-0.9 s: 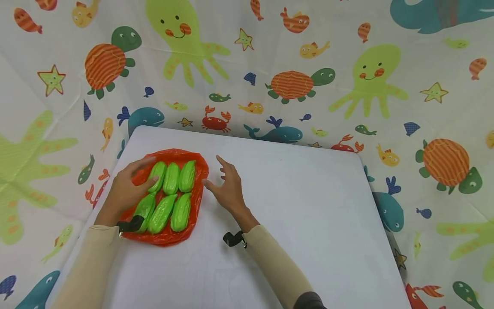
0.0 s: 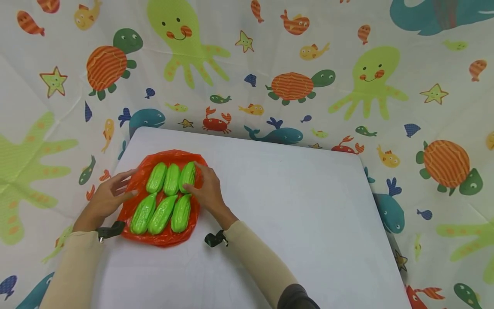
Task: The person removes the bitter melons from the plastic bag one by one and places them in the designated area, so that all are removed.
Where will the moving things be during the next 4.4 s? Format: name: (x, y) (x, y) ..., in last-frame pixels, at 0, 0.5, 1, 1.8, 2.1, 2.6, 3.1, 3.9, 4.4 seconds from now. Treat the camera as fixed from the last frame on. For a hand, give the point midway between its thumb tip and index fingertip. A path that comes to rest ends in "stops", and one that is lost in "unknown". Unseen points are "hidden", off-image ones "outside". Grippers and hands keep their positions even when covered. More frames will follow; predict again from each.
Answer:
green bitter melon: (187, 177) (186, 177) (187, 176) (196, 171) (207, 171) (219, 175) (223, 177) (225, 177) (227, 180)
right hand: (184, 174) (180, 175) (178, 175) (188, 171) (197, 170) (210, 175) (214, 176) (215, 173) (206, 169)

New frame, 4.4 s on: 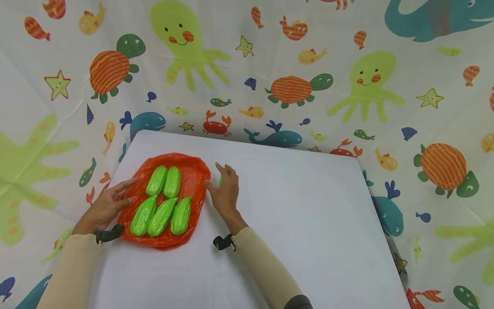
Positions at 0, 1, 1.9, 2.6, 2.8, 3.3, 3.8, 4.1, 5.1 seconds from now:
green bitter melon: (172, 182) (172, 182) (171, 183) (174, 179) (177, 178) (186, 174) (196, 172) (203, 172) (234, 170)
right hand: (207, 172) (177, 177) (161, 181) (166, 179) (169, 177) (177, 174) (189, 172) (196, 171) (228, 169)

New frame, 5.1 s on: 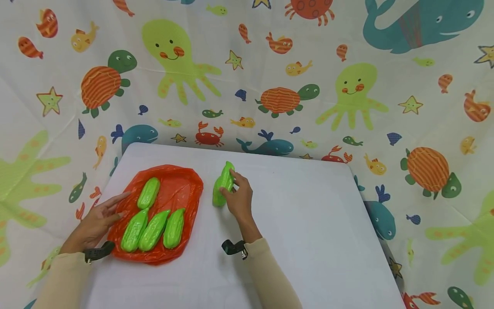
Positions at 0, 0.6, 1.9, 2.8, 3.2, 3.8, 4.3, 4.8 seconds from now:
green bitter melon: (226, 179) (241, 182) (244, 190) stops
right hand: (220, 178) (235, 182) (237, 181) (189, 181) (167, 184) (148, 188) (140, 188) (137, 189)

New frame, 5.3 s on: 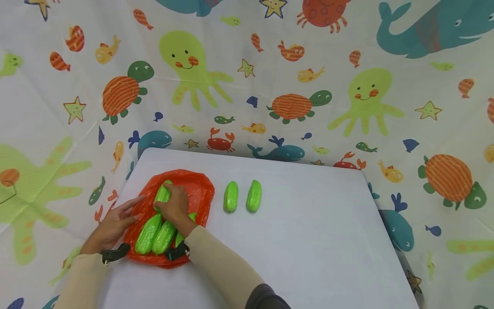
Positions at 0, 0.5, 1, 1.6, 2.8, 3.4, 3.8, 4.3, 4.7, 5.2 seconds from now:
green bitter melon: (162, 196) (167, 192) (173, 190) (189, 186) (230, 183) (251, 183) (264, 184) (275, 189) (279, 194) (281, 196)
right hand: (153, 193) (158, 190) (164, 187) (182, 184) (225, 180) (246, 182) (258, 183) (270, 188) (275, 192) (277, 194)

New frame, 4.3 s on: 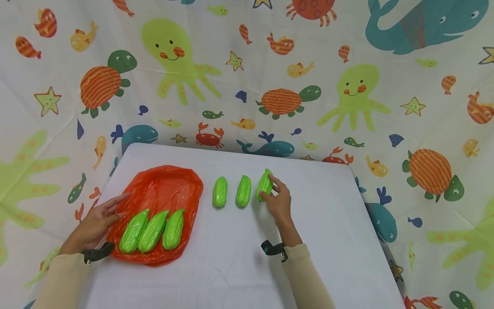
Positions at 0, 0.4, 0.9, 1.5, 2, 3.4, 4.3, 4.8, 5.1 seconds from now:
right hand: (260, 184) (264, 188) (266, 190) (267, 187) (257, 182) (178, 215) (162, 228) (164, 227) (168, 226)

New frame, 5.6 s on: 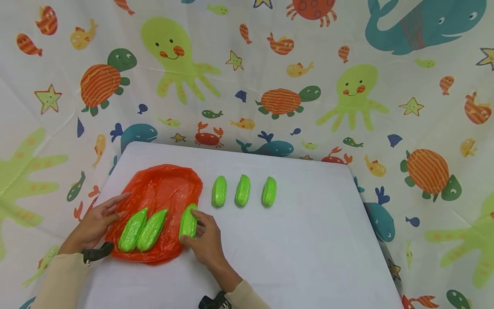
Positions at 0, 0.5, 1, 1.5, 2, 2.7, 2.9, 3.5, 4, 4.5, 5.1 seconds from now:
green bitter melon: (188, 224) (204, 225) (212, 227) stops
right hand: (180, 223) (196, 223) (205, 225) (207, 227) (210, 224) (199, 216) (191, 215) (158, 222) (147, 224) (139, 226) (143, 229)

